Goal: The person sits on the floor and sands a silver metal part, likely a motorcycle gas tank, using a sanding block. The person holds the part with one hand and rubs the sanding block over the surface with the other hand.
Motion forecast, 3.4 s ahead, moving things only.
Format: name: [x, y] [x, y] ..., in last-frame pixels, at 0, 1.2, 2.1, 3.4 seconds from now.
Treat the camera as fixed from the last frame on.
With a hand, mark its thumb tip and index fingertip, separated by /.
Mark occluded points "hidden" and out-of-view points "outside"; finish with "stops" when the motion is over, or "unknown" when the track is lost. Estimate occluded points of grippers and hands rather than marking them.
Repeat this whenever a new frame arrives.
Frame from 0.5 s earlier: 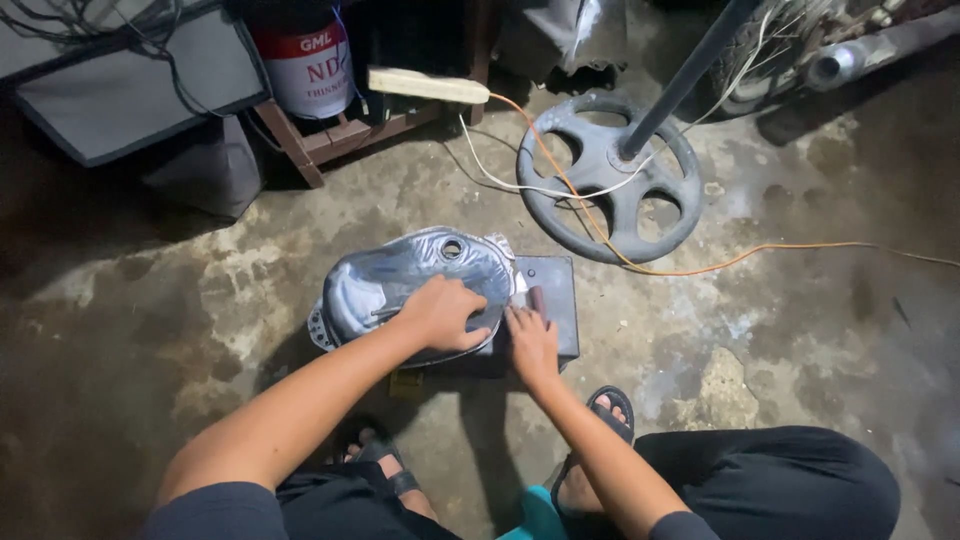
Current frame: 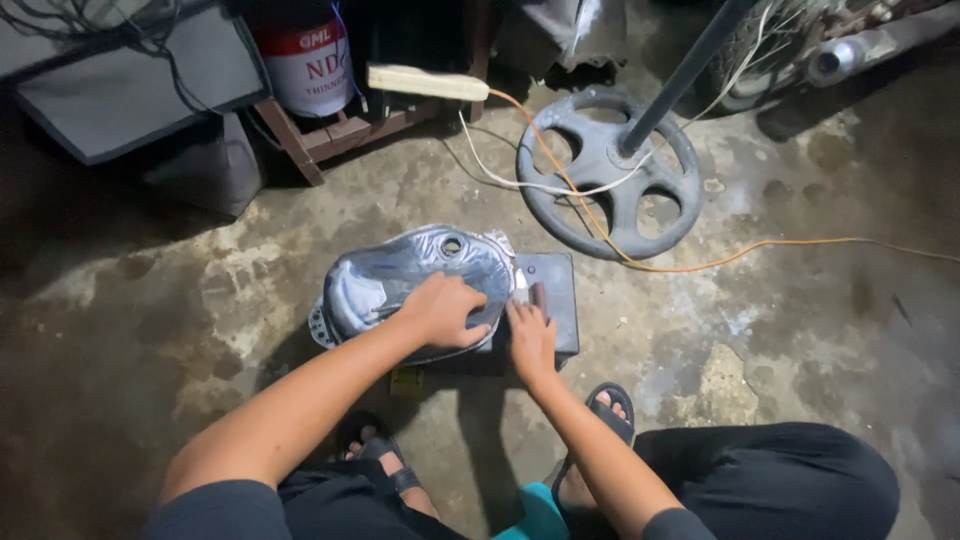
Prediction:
right hand: [513, 333]/[508, 301] [516, 334]/[506, 305] [524, 320]/[516, 293] [529, 315]/[521, 296]

